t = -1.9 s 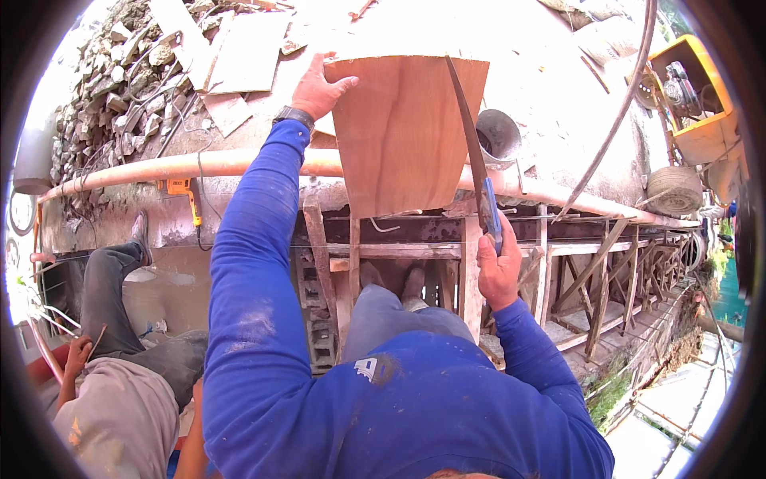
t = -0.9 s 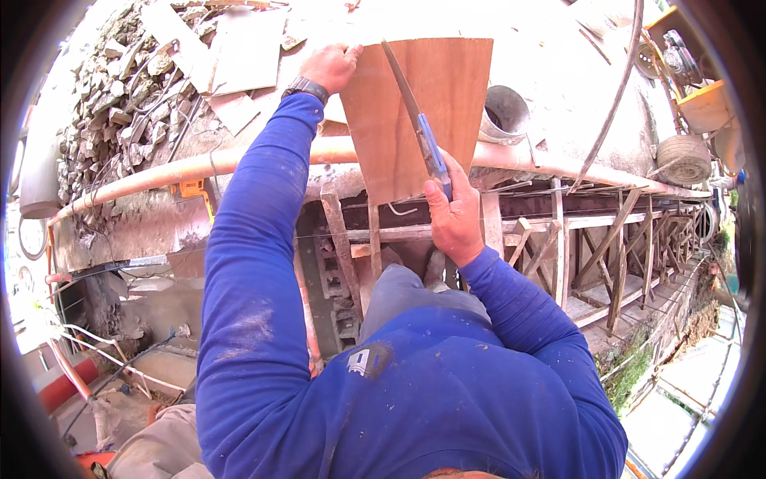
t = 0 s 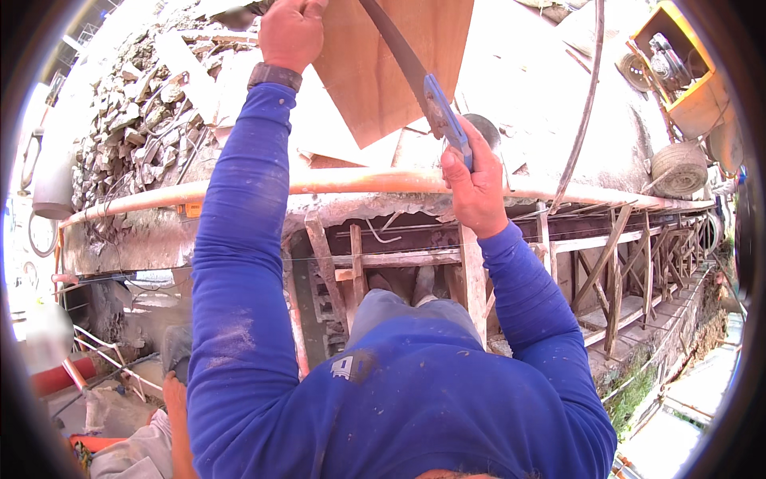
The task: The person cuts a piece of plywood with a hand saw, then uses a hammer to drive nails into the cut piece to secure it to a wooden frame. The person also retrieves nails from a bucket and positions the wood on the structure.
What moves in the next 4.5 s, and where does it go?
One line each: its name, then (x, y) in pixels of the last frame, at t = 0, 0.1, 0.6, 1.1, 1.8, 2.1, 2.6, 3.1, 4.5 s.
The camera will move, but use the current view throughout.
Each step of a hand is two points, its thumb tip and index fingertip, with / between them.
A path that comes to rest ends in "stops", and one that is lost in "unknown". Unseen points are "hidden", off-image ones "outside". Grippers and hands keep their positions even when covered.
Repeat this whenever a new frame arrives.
large brown plywood sheet: (389, 54) (402, 70) (439, 78) (422, 92) (419, 95) (418, 93) (421, 92) stops
hand saw with blue handle: (423, 84) (431, 102) (473, 98) (454, 120) (449, 113) (458, 123) (421, 82) (390, 51) (400, 58)
left hand: outside/(308, 10) (349, 30)/(332, 44) (399, 46)/(383, 52) (368, 72)/(352, 78) (364, 60)/(350, 75) (362, 62)/(350, 79) (370, 60)/(357, 77) (376, 68)/(358, 79) (378, 79)/(364, 78)
right hand: (444, 155)/(448, 122) (450, 161)/(453, 133) (492, 152)/(491, 127) (475, 165)/(472, 140) (473, 156)/(467, 131) (487, 170)/(482, 143) (444, 119)/(440, 98) (412, 82)/(407, 67) (404, 68)/(403, 60)

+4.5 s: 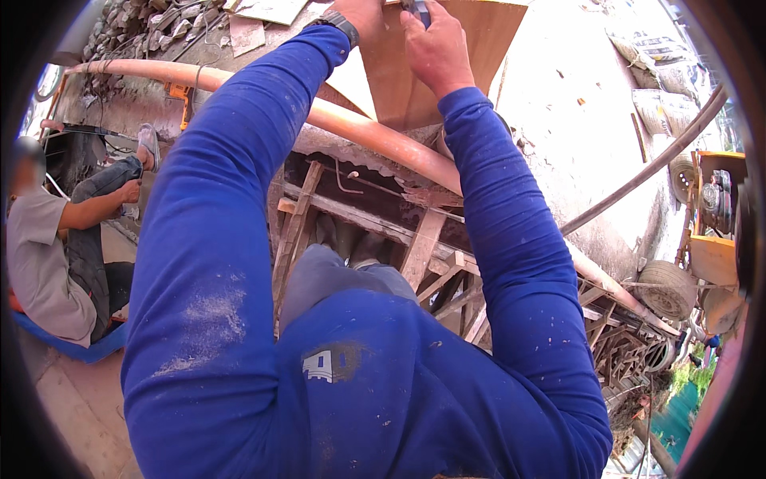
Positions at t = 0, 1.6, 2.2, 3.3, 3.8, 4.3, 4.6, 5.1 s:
large brown plywood sheet: (440, 57) (418, 67) (418, 50) (428, 54) (422, 47) (420, 47) stops
hand saw with blue handle: (415, 6) (416, 67) (427, 100) (408, 24) (402, 29) (402, 35) (427, 82) (426, 84)
left hand: (390, 21)/(376, 15) (367, 27)/(351, 11) (371, 23)/(357, 6) (374, 27)/(364, 16) (365, 19)/(355, 11) stops
right hand: (413, 18)/(419, 10) (425, 120)/(433, 97) (445, 157)/(451, 129) (423, 67)/(430, 51) (412, 64)/(417, 53) (414, 71)/(418, 57) (440, 137)/(445, 118) (441, 129)/(444, 111)

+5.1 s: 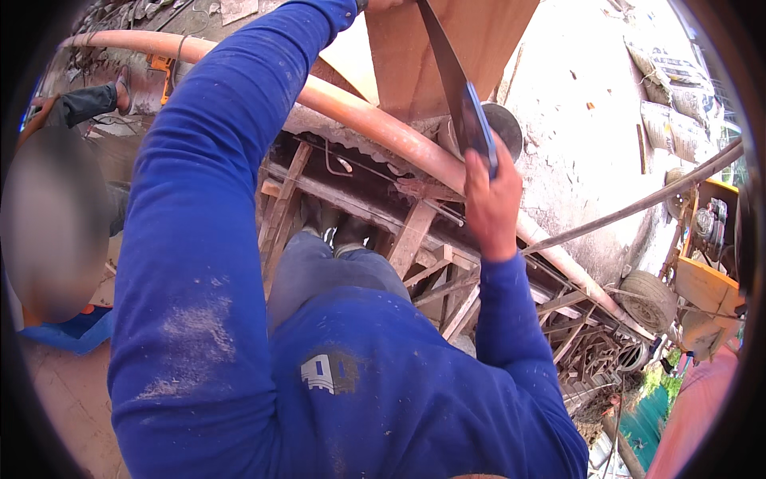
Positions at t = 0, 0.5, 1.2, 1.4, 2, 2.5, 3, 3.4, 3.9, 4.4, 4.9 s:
large brown plywood sheet: (445, 36) (446, 41) (432, 46) (442, 38) (460, 51) (452, 42) (444, 43) (450, 34) (444, 33) (449, 32) (455, 40)
hand saw with blue handle: (457, 84) (458, 87) (449, 88) (460, 96) (481, 115) (473, 112) (468, 107) (469, 128) (461, 122) (460, 108) (456, 88)
left hand: outside (398, 3)/outside (374, 3)/outside outside outside outside outside outside outside outside outside
right hand: (466, 139)/(471, 117) (466, 135)/(470, 114) (455, 150)/(463, 126) (467, 168)/(480, 135) (491, 188)/(497, 160) (487, 187)/(488, 162) (483, 174)/(486, 150) (490, 227)/(491, 197) (478, 209)/(483, 181) (473, 178)/(481, 153) (468, 153)/(474, 132)

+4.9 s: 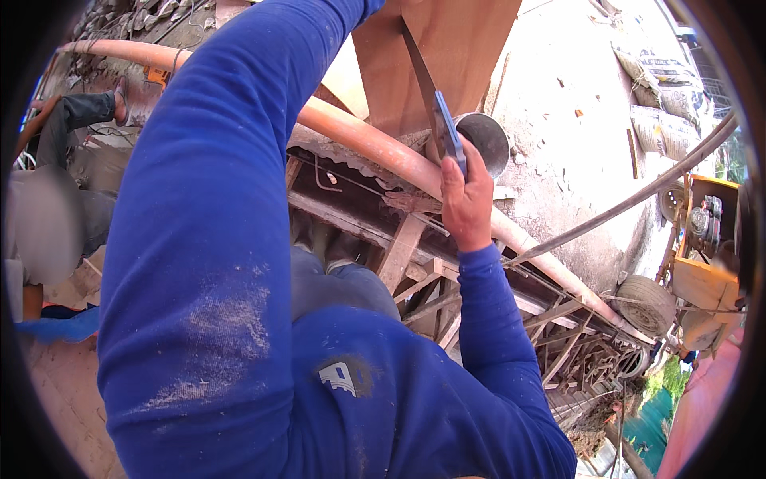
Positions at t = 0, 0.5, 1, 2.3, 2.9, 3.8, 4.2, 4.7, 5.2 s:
large brown plywood sheet: (433, 50) (441, 47) (440, 55) (417, 50) (415, 53) (420, 55) (425, 58) (424, 62) (428, 53)
hand saw with blue handle: (431, 96) (428, 58) (426, 37) (429, 118) (433, 132) (408, 44) (431, 96) (441, 133) (445, 152)
right hand: (444, 159)/(451, 138) (435, 103)/(442, 87) (425, 60)/(430, 48) (446, 177)/(452, 154) (451, 201)/(459, 175) (411, 64)/(417, 53) (445, 143)/(449, 127) (455, 189)/(459, 169) (466, 228)/(470, 204)

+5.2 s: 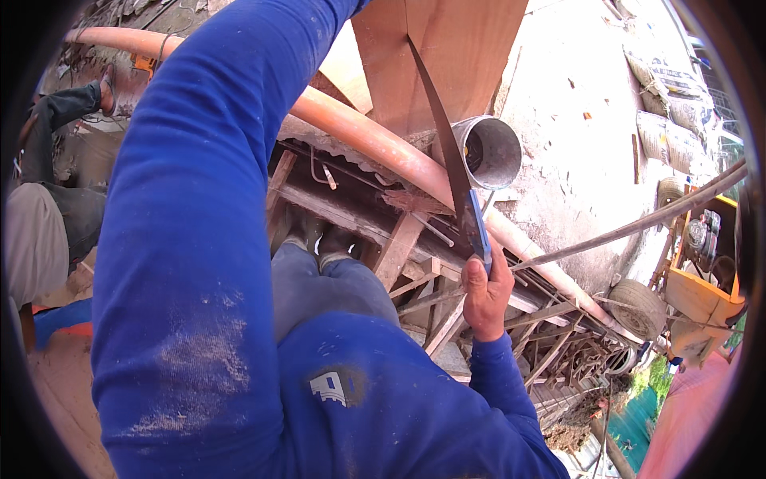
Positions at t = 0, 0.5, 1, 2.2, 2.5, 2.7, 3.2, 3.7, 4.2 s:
large brown plywood sheet: (437, 46) (428, 48) (437, 53) (459, 51) (449, 48) (459, 54) (454, 50) (445, 44) (492, 72)
hand saw with blue handle: (454, 162) (445, 144) (435, 87) (438, 70) (459, 178) (437, 78) (451, 156) (491, 225) (514, 134)
left hand: outside outside outside outside outside outside outside outside (458, 30)/outside
right hand: (472, 248)/(476, 218) (462, 218)/(466, 193) (444, 135)/(451, 115) (437, 90)/(443, 78) (476, 261)/(480, 227) (439, 108)/(444, 95) (452, 214)/(461, 189) (467, 327)/(488, 303) (470, 177)/(489, 159)

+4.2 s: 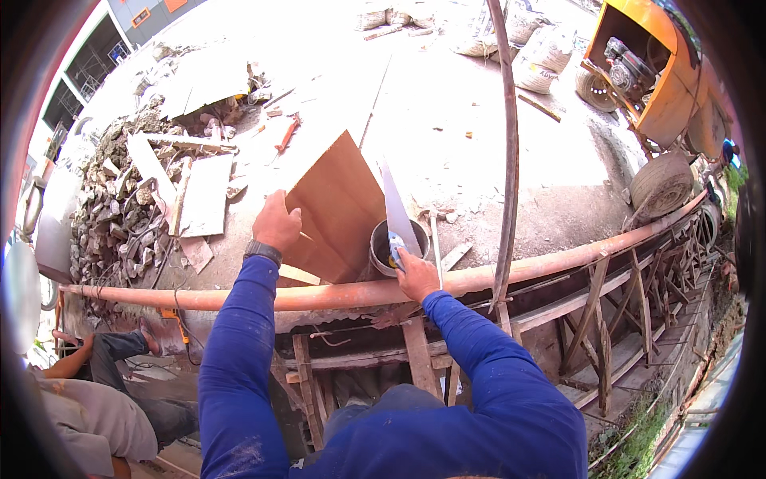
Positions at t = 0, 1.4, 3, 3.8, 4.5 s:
large brown plywood sheet: (335, 210) (362, 220) (244, 372) (261, 427) (269, 390)
hand saw with blue handle: (397, 222) (392, 250) stops
small rectangular plywood offcut: hidden (260, 281) hidden (322, 229) (322, 229)
left hand: (297, 210)/(282, 193) (246, 284)/(238, 276) (276, 406)/(275, 401) (280, 459)/(268, 446) (274, 416)/(268, 405)
right hand: (398, 272)/(401, 250) (348, 195)/(340, 191) (235, 330)/(239, 313) (265, 422)/(269, 415) (285, 371)/(286, 365)

